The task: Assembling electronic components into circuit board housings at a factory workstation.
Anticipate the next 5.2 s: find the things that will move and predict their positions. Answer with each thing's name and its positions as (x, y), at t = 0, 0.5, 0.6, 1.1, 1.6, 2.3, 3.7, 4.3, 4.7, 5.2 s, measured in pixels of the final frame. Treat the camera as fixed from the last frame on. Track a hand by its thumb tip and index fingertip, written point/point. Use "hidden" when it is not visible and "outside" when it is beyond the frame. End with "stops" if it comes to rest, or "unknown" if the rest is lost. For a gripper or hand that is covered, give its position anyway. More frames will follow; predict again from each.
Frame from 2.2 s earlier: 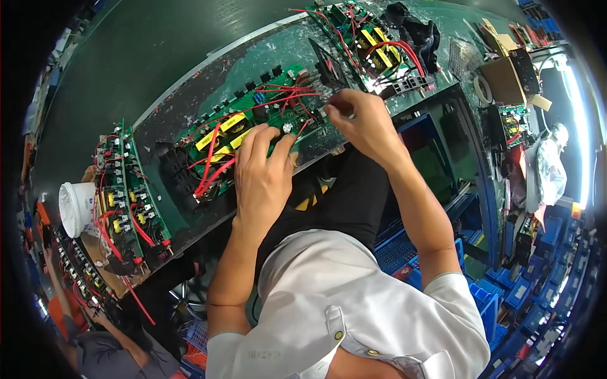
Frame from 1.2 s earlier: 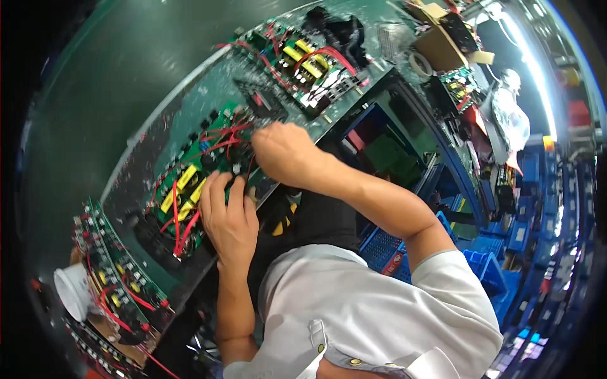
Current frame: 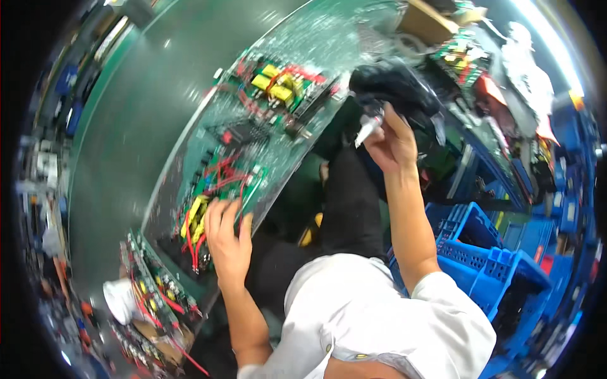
green circuit board with yellow transformers and red wires: (213, 204) (213, 204) (213, 204) (213, 204) (213, 204) (213, 204) (204, 211) (209, 212) stops
glue tube wrapped in black cloth: (394, 93) (306, 167) (306, 170) (310, 172) (310, 172) (396, 77) (306, 38) stops
dark perforated flat plate: (364, 39) (364, 39) (364, 39) (364, 39) (364, 39) (364, 39) (191, 138) (200, 179) (201, 182) (201, 186)
left hand: (246, 218)/(237, 204) (241, 178)/(238, 170) (240, 178)/(237, 169) (240, 179)/(239, 171) (241, 179)/(239, 169) (237, 225)/(224, 202) (227, 203)/(206, 186) (224, 214)/(204, 199) (225, 210)/(205, 196) (225, 209)/(209, 197)
right hand: (389, 104)/(378, 104) (282, 173)/(282, 165) (281, 173)/(281, 167) (290, 174)/(290, 170) (293, 176)/(290, 173) (382, 81)/(383, 66) (200, 136)/(194, 131) (203, 170)/(198, 173) (208, 164)/(200, 172) (213, 164)/(201, 175)

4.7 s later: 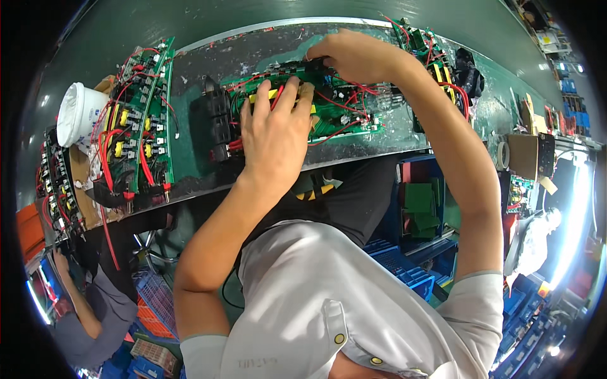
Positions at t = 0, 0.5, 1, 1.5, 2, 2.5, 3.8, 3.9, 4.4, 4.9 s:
dark perforated flat plate: (299, 68) (297, 72) (307, 55) (298, 73) (276, 75) (272, 80) (317, 162) (313, 163) (324, 161) (308, 137)
left hand: (309, 119)/(307, 88) (310, 118)/(307, 91) (314, 122)/(311, 90) (307, 115)/(307, 87) (311, 119)/(308, 91) (309, 116)/(305, 93) (305, 236)/(311, 222) (307, 218)/(305, 205) (288, 166)/(293, 152) (277, 140)/(270, 130)
right hand: (329, 64)/(309, 61) (339, 70)/(311, 64) (333, 53)/(313, 48) (341, 73)/(311, 65) (311, 73)/(283, 65) (299, 83)/(291, 74) (339, 163)/(332, 148) (336, 164)/(329, 150) (339, 159)/(341, 148) (329, 134)/(340, 124)

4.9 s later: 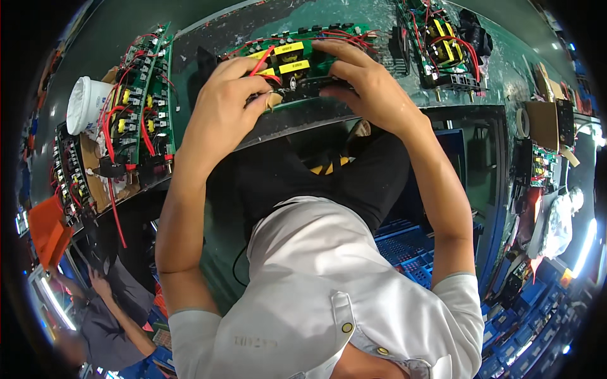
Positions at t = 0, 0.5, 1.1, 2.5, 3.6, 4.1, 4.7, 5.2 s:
green circuit board with yellow transformers and red wires: (289, 64) (292, 66) (288, 64) (296, 65) outside (127, 16) stops
black vented end panel with red switch: (400, 49) (400, 49) (400, 49) (400, 49) outside outside stops
dark perforated flat plate: (303, 91) (305, 91) (305, 93) (508, 77) (498, 78) stops
green circuit board with yellow transformers and red wires: (441, 44) (441, 44) (441, 44) (441, 44) (441, 44) (440, 41) (349, 9) (303, 53)
left hand: (273, 98)/(265, 89) (275, 101)/(264, 91) (272, 105)/(265, 93) (234, 85)/(198, 52) outside (329, 81)/(334, 39) (304, 11)/(307, 14) (203, 67)/(213, 58)
right hand: (328, 91)/(338, 79) (327, 90)/(347, 81) (329, 97)/(344, 83) (507, 85)/(511, 84) (491, 101)/(501, 100) (463, 98)/(468, 82) (334, 68)/(349, 23) (400, 53)/(381, 60)

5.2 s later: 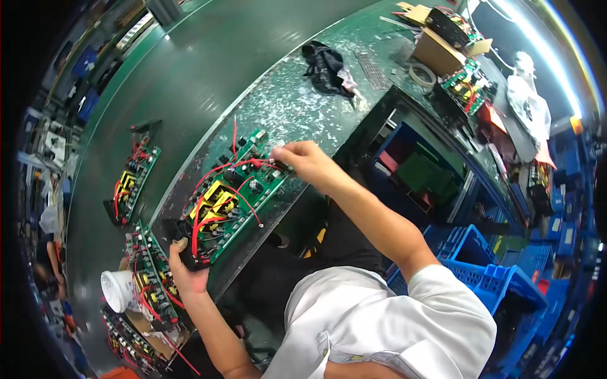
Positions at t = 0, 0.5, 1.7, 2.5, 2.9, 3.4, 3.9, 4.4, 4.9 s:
black vented end panel with red switch: hidden hidden hidden (558, 285) (393, 90) (277, 123) (256, 107) (264, 108) (269, 116)
left hand: (179, 242)/(181, 232) (273, 279)/(268, 257) (295, 232)/(296, 225) (308, 245)/(309, 236) (321, 264)/(320, 252) (275, 205)/(274, 189) (234, 124)/(236, 113) (249, 125)/(243, 112) (231, 122)/(232, 112)
right hand: (273, 152)/(271, 162) (327, 137)/(329, 123) (568, 263)/(565, 272) (575, 278)/(575, 278) (423, 65)/(414, 49) (289, 104)/(289, 101) (287, 95)/(257, 104) (261, 126)/(255, 120) (276, 115)/(265, 112)

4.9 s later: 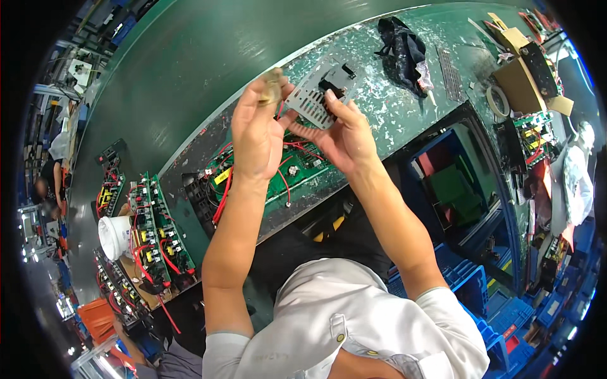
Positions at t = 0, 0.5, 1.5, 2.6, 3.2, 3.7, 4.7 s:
black vented end panel with red switch: (322, 91) (341, 82) (324, 81) (322, 87) (319, 85) (315, 86) (315, 87)
left hand: (273, 90)/(277, 75) (292, 97)/(282, 76) (297, 94)/(304, 84) (241, 149)/(237, 139) (222, 148)/(221, 142) (297, 112)/(300, 104) (295, 117)/(300, 108)
right hand: (332, 93)/(319, 84) (355, 75)/(334, 74) (318, 92)/(317, 74) (314, 97)/(321, 76) (311, 100)/(320, 81) (311, 95)/(310, 88) (308, 95)/(314, 85)

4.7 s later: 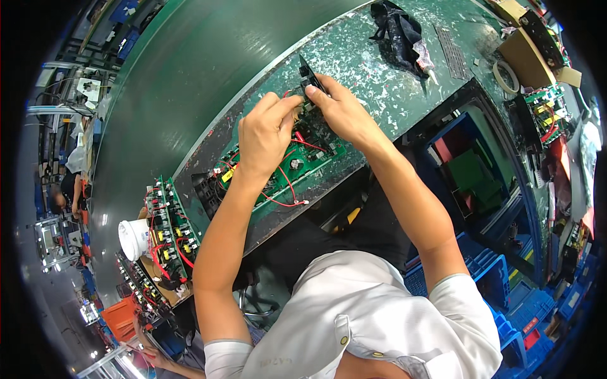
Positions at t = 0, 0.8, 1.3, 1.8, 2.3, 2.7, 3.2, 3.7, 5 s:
black vented end panel with red switch: (312, 80) (319, 83) (323, 82) (324, 88) stops
left hand: (294, 111)/(298, 102) (300, 117)/(295, 99) (300, 130)/(295, 112) (132, 68)/(147, 43) (60, 110)/(64, 96) (65, 128)/(68, 113) (287, 173)/(288, 155) (269, 182)/(279, 160) (259, 163)/(251, 131)
right hand: (305, 88)/(312, 78) (311, 93)/(318, 71) (315, 96)/(326, 74) (217, 196)/(208, 161) (233, 274)/(219, 295) (237, 300)/(243, 308) (283, 140)/(276, 123) (299, 147)/(291, 142) (306, 138)/(304, 133)

